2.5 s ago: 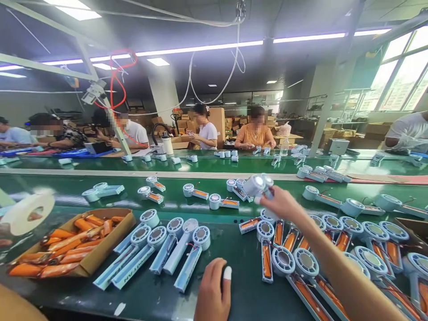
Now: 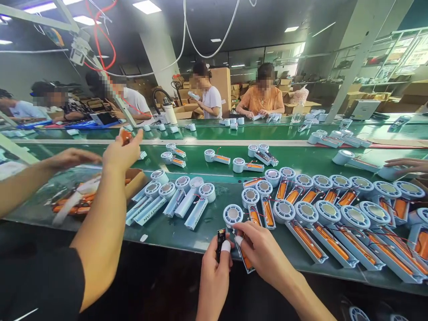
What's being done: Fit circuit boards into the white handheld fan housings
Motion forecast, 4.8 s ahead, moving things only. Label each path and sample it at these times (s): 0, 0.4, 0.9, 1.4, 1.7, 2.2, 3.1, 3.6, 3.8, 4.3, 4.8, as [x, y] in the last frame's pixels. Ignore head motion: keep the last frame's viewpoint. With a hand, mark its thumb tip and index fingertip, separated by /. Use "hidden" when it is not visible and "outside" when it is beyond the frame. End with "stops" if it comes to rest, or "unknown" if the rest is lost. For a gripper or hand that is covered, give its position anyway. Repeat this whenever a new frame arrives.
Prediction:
white handheld fan housing with orange battery: [238, 234] [239, 237] [237, 237] [237, 238] [238, 238] [233, 242] [238, 248] stops
narrow black circuit board: [221, 243] [223, 243] [224, 252] [226, 250] [227, 248] [222, 247] [226, 254] [227, 257] [227, 256] [228, 256] [229, 253]
left hand: [231, 241]/[231, 237] [234, 240]/[233, 239] [226, 250]/[232, 250] [224, 253]/[233, 248] [225, 249]/[231, 260] [223, 247]/[232, 239] [227, 253]/[237, 251] [226, 257]/[229, 249] [225, 259]/[226, 248] [225, 263]/[230, 248] [227, 257]/[233, 250]
right hand: [243, 237]/[231, 228] [243, 242]/[232, 239] [239, 240]/[234, 244] [237, 240]/[235, 249] [237, 240]/[228, 239] [247, 242]/[239, 235] [234, 241]/[232, 236] [242, 248]/[233, 248] [241, 249]/[232, 249] [240, 247]/[231, 248] [239, 244]/[231, 247]

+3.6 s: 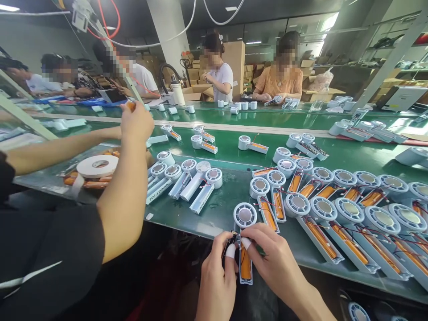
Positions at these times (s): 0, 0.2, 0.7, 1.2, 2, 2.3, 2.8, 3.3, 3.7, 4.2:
left hand: [230, 246]/[233, 237] [229, 248]/[230, 236] [229, 251]/[235, 237] [231, 246]/[237, 239] [225, 245]/[228, 225] [224, 245]/[230, 225] [224, 250]/[239, 232] [225, 246]/[226, 230] [227, 250]/[234, 235] [227, 250]/[235, 235]
right hand: [248, 239]/[239, 238] [246, 240]/[237, 238] [246, 238]/[237, 238] [245, 234]/[235, 236] [248, 243]/[236, 245] [253, 244]/[243, 251] [252, 229]/[247, 234] [243, 232]/[235, 235] [244, 234]/[236, 237] [245, 234]/[235, 239]

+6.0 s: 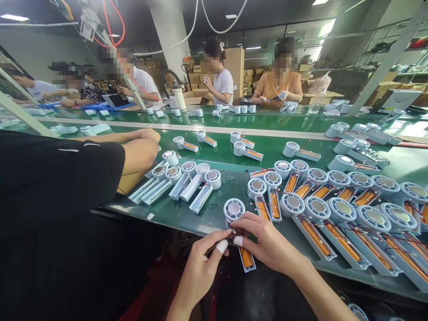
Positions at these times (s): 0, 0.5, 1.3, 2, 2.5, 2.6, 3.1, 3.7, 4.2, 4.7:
white handheld fan housing with orange battery: [239, 231] [238, 232] [239, 240] [238, 233] [240, 234] [240, 235] [244, 238] [244, 236] [238, 226] [231, 223]
narrow black circuit board: [229, 239] [240, 250] [264, 272] [260, 241] [260, 249] [258, 258] [259, 258] [256, 255] [246, 244] [236, 241]
left hand: [225, 241]/[233, 232] [224, 242]/[232, 233] [241, 243]/[243, 237] [238, 234]/[238, 223] [238, 236]/[238, 224] [240, 236]/[241, 226] [243, 237]/[246, 225] [243, 235]/[241, 225] [241, 230]/[234, 216] [234, 223]/[232, 216]
right hand: [236, 236]/[229, 234] [235, 235]/[229, 238] [235, 239]/[238, 251] [252, 242]/[249, 225] [259, 252]/[260, 258] [257, 267]/[256, 265] [258, 243]/[258, 278] [259, 264]/[257, 239] [254, 262]/[250, 227] [242, 265]/[241, 225]

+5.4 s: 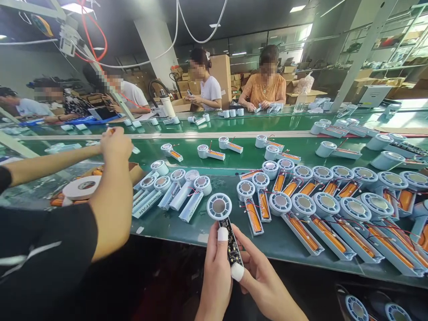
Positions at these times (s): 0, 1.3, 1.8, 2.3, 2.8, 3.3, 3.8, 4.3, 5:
white handheld fan housing with orange battery: [224, 228] hidden hidden [219, 210] stops
white handheld fan housing with orange battery: [250, 204] [250, 204] [250, 204] [250, 204] [250, 202] [248, 234] stops
narrow black circuit board: [231, 243] hidden hidden [215, 222] stops
narrow black circuit board: hidden hidden hidden hidden [231, 233] [229, 248] [227, 241] [221, 240] [224, 243]
right hand: [232, 267]/[229, 228] [339, 225]/[320, 215] outside [363, 225]/[337, 217] [249, 212]/[245, 216] [251, 236]/[240, 236] [260, 229]/[251, 229] [243, 246]/[232, 237] [249, 237]/[235, 237]

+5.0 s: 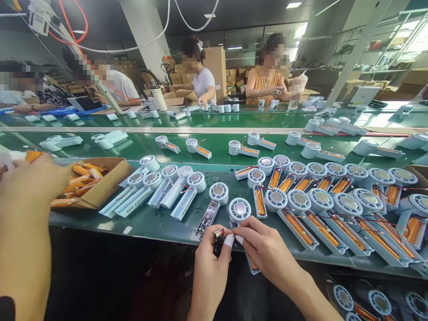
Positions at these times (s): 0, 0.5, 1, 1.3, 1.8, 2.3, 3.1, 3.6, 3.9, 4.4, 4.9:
narrow black circuit board: [219, 243] [227, 245] [230, 243] [231, 238] [232, 240] [223, 241] [226, 238] [226, 238] [225, 235] [226, 239] [226, 243]
left hand: [231, 235]/[229, 235] [232, 240]/[236, 260] [228, 250]/[235, 246] [225, 248]/[237, 241] [228, 245]/[238, 251] [222, 246]/[224, 233] [224, 247]/[233, 246] [225, 242]/[232, 244] [230, 237]/[235, 245] [225, 241]/[226, 227] [225, 250]/[231, 232]
right hand: [244, 235]/[230, 235] [247, 236]/[240, 242] [244, 240]/[239, 247] [244, 235]/[238, 243] [241, 237]/[232, 240] [262, 238]/[246, 231] [240, 244]/[228, 251] [239, 235]/[227, 238] [239, 239]/[228, 243] [243, 230]/[234, 232] [241, 232]/[237, 240]

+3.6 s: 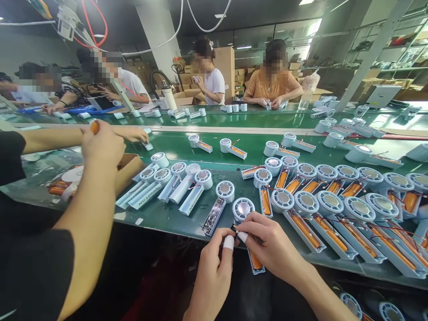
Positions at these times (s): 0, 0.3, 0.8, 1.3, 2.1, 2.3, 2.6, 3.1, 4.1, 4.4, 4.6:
left hand: [231, 238]/[237, 240] [236, 233]/[240, 241] [231, 237]/[231, 223] [230, 245]/[237, 229] [231, 240]/[239, 231] [228, 240]/[234, 225] [226, 241]/[231, 224] [224, 244]/[238, 227] [227, 249]/[236, 234] [229, 245]/[239, 234] [231, 242]/[239, 235]
right hand: [245, 231]/[233, 234] [244, 235]/[233, 238] [248, 228]/[239, 229] [246, 229]/[242, 236] [246, 230]/[238, 234] [251, 229]/[240, 226] [261, 243]/[244, 242] [253, 231]/[247, 236] [246, 232]/[237, 235] [243, 234]/[234, 233] [242, 233]/[233, 237]

